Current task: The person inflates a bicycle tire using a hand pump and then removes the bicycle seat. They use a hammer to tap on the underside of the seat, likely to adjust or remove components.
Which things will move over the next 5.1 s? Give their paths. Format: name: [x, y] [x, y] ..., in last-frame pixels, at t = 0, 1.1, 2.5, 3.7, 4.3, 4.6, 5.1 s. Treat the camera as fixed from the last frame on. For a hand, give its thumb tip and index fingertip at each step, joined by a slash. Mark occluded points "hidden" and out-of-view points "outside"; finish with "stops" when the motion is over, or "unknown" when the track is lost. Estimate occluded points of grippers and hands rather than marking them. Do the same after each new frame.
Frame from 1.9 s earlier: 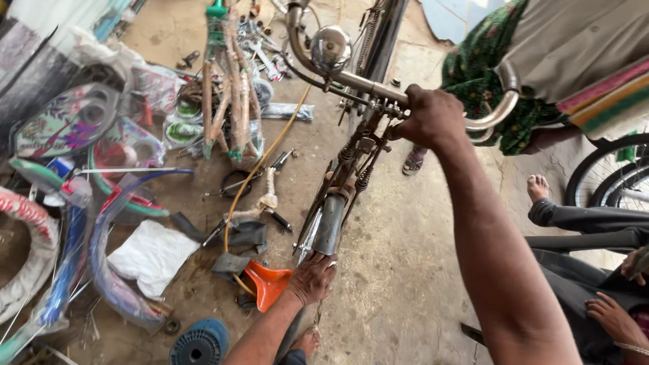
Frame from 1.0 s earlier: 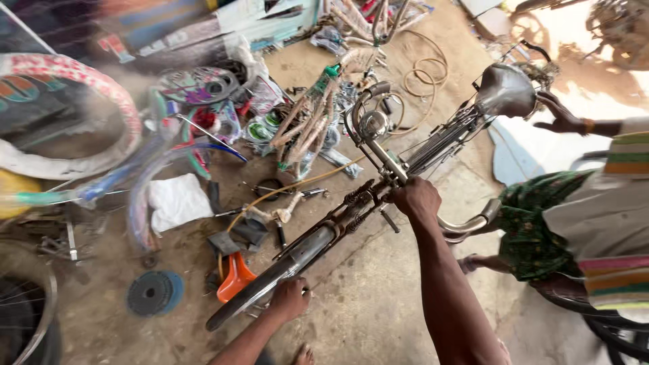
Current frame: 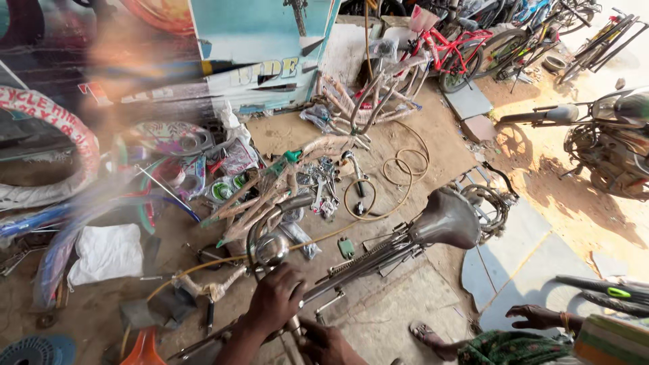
brown and maroon bicycle seat: [448, 219] [447, 216] [444, 218] [487, 195] [506, 179] [502, 181] [510, 185]
old black bicycle: [345, 274] [311, 298] [295, 303] [318, 292] stops
left hand: [302, 284]/[300, 277] [325, 271]/[313, 265] [390, 254]/[372, 244] [429, 215]/[422, 216] [478, 189]/[470, 190] [477, 187]/[468, 184] [476, 192]/[468, 190]
right hand: [303, 344]/[293, 324] [401, 250]/[396, 236] [499, 214]/[480, 200] [472, 191]/[452, 172] [502, 148]/[476, 149] [512, 169]/[480, 179] [533, 198]/[500, 199]

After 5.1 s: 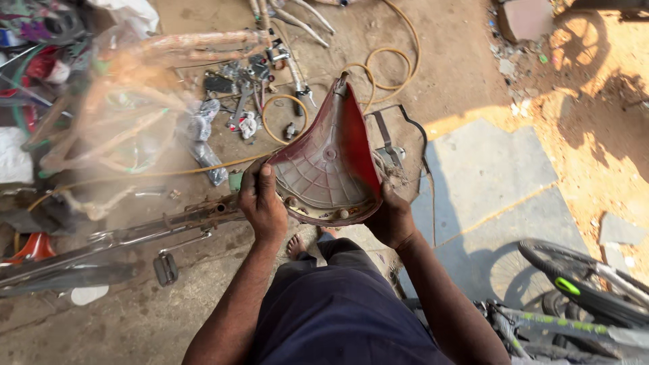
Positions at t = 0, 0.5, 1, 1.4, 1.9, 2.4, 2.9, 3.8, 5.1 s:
brown and maroon bicycle seat: [329, 162] [391, 197] [476, 178] [478, 181] [474, 124] [433, 89] [390, 97] [346, 111] [299, 140]
left hand: [265, 167]/[270, 158] [350, 194]/[358, 191] [425, 206]/[424, 208] [406, 176]/[406, 180] [439, 152]/[431, 158] [448, 112]/[445, 123] [398, 106]/[399, 116] [358, 109]/[356, 118] [310, 135]/[312, 132]
right hand: [387, 184]/[356, 170] [403, 230]/[400, 218] [485, 206]/[476, 206] [485, 193]/[472, 195] [490, 141]/[480, 152] [469, 87]/[455, 94] [438, 69]/[431, 76] [318, 30]/[319, 36] [249, 89]/[251, 89]

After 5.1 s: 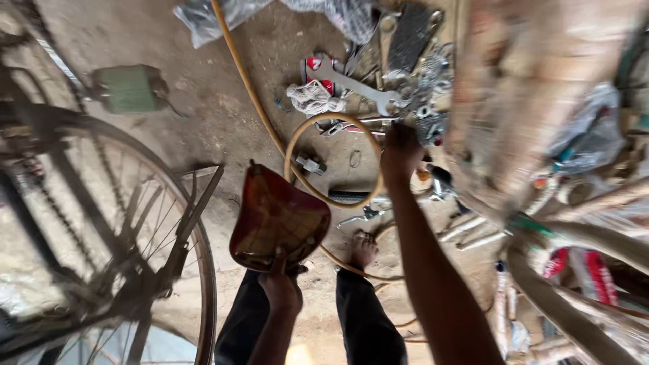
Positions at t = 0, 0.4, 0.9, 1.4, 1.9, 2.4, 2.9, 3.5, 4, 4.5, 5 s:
brown and maroon bicycle seat: [277, 221] [292, 219] [287, 219] [277, 224] [260, 227] [260, 227] [258, 231] [268, 216] [299, 282] outside hidden
wooden-handled hammer: [309, 164] [309, 164] [309, 164] [309, 164] [309, 164] [309, 164] [310, 174] [361, 236] [385, 305] outside outside
steel pliers: [355, 53] [355, 53] [355, 53] [355, 55] [400, 121] [340, 196] [294, 174] [355, 203] hidden hidden hidden
flat silver spanner: [355, 85] [336, 79] [342, 93] stops
left hand: [281, 250]/[289, 248] [287, 241]/[296, 243] [287, 241]/[289, 242] [275, 245]/[285, 246] [261, 249]/[272, 248] [258, 252]/[269, 250] [256, 255]/[269, 250] [268, 241]/[282, 240] [298, 287]/[303, 287] outside unknown
right hand: [393, 129]/[392, 131] [363, 95]/[371, 88] [365, 84]/[376, 83] [355, 59]/[370, 62] [399, 141]/[396, 140] [332, 217]/[336, 211] [292, 188]/[309, 185] [351, 222]/[357, 230] unknown

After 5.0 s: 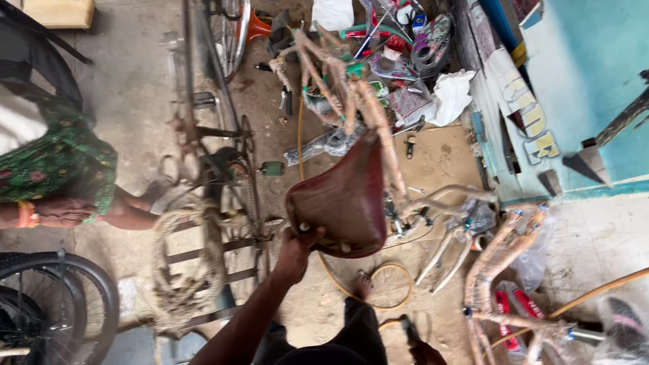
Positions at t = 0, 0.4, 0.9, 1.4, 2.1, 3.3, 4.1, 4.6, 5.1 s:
brown and maroon bicycle seat: [342, 201] [299, 225] [275, 235] [253, 209] [223, 199] [79, 31] outside outside outside
wooden-handled hammer: [415, 340] [356, 358] [311, 326] [225, 319] [226, 287] [111, 50] outside outside outside
steel pliers: hidden [386, 338] [347, 302] [296, 326] [299, 293] hidden [159, 28] outside outside
left hand: [319, 231]/[320, 221] [271, 256]/[278, 244] [245, 263]/[248, 252] [223, 227]/[221, 230] [191, 193]/[196, 197] [65, 23]/[71, 19] outside outside outside
right hand: [413, 312]/[409, 325] [374, 347]/[365, 349] [333, 318]/[322, 318] [269, 349]/[260, 333] [262, 305]/[267, 293] [159, 87]/[166, 99] [150, 27]/[143, 32] outside outside

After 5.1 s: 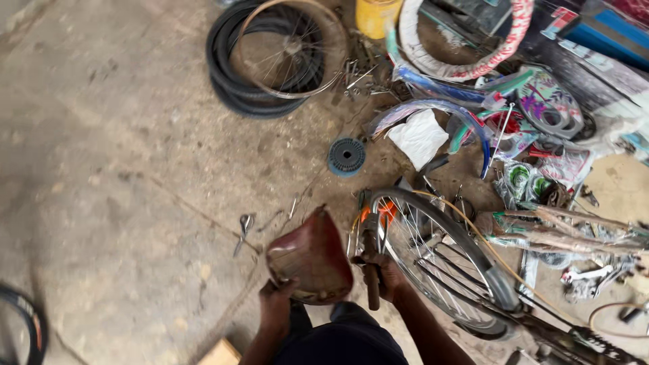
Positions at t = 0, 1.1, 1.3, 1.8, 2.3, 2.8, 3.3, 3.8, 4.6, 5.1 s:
brown and maroon bicycle seat: [311, 260] [349, 156] [342, 144] [302, 151] [331, 188] [327, 198] [338, 191] stops
wooden-handled hammer: [371, 269] [360, 169] [343, 167] [287, 154] [311, 196] [309, 204] [334, 196] [351, 174] [349, 145] [349, 145]
steel pliers: [382, 241] [368, 174] [349, 182] [284, 179] [307, 218] [304, 227] [342, 217] [359, 186] [346, 169] [346, 169]
round blue and black plastic stool: [347, 157] [347, 157] [347, 157] [347, 157] [345, 163] [281, 143] [291, 143] [291, 143] [291, 143] hidden
left hand: [294, 279]/[292, 276] [316, 136]/[312, 127] [292, 112]/[278, 95] [315, 91]/[314, 87] [350, 169]/[357, 173] [274, 133]/[276, 138] [287, 182]/[289, 189] [348, 164]/[350, 168] [358, 172]/[356, 175] [376, 176]/[380, 180]
right hand: [366, 256]/[360, 256] [359, 159]/[356, 161] [349, 156]/[345, 156] [297, 153]/[295, 152] [322, 197]/[320, 195] [317, 206]/[313, 205] [337, 191]/[340, 193] [349, 165]/[347, 172] [354, 170]/[357, 170] [374, 176]/[380, 177]

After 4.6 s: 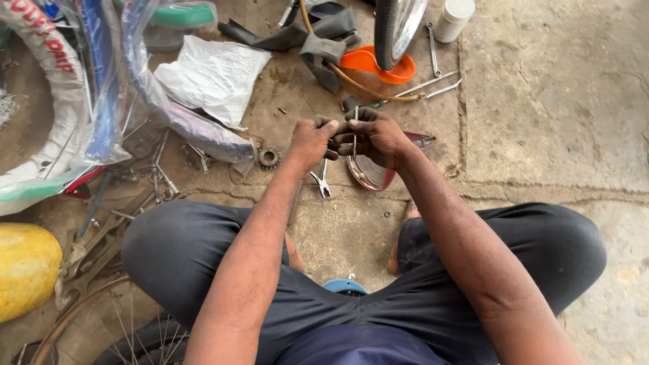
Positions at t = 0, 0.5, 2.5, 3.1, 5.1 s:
wooden-handled hammer: [297, 193] [297, 193] [297, 193] [297, 193] [392, 59]
thin metal punch: [355, 130] hidden hidden hidden [371, 80]
left hand: [338, 118]/[342, 123] [340, 56]/[339, 52] [366, 92]/[358, 94] [343, 92]/[346, 91] [372, 93]/[367, 94]
right hand: [346, 115]/[342, 112] [340, 67]/[335, 49] unknown

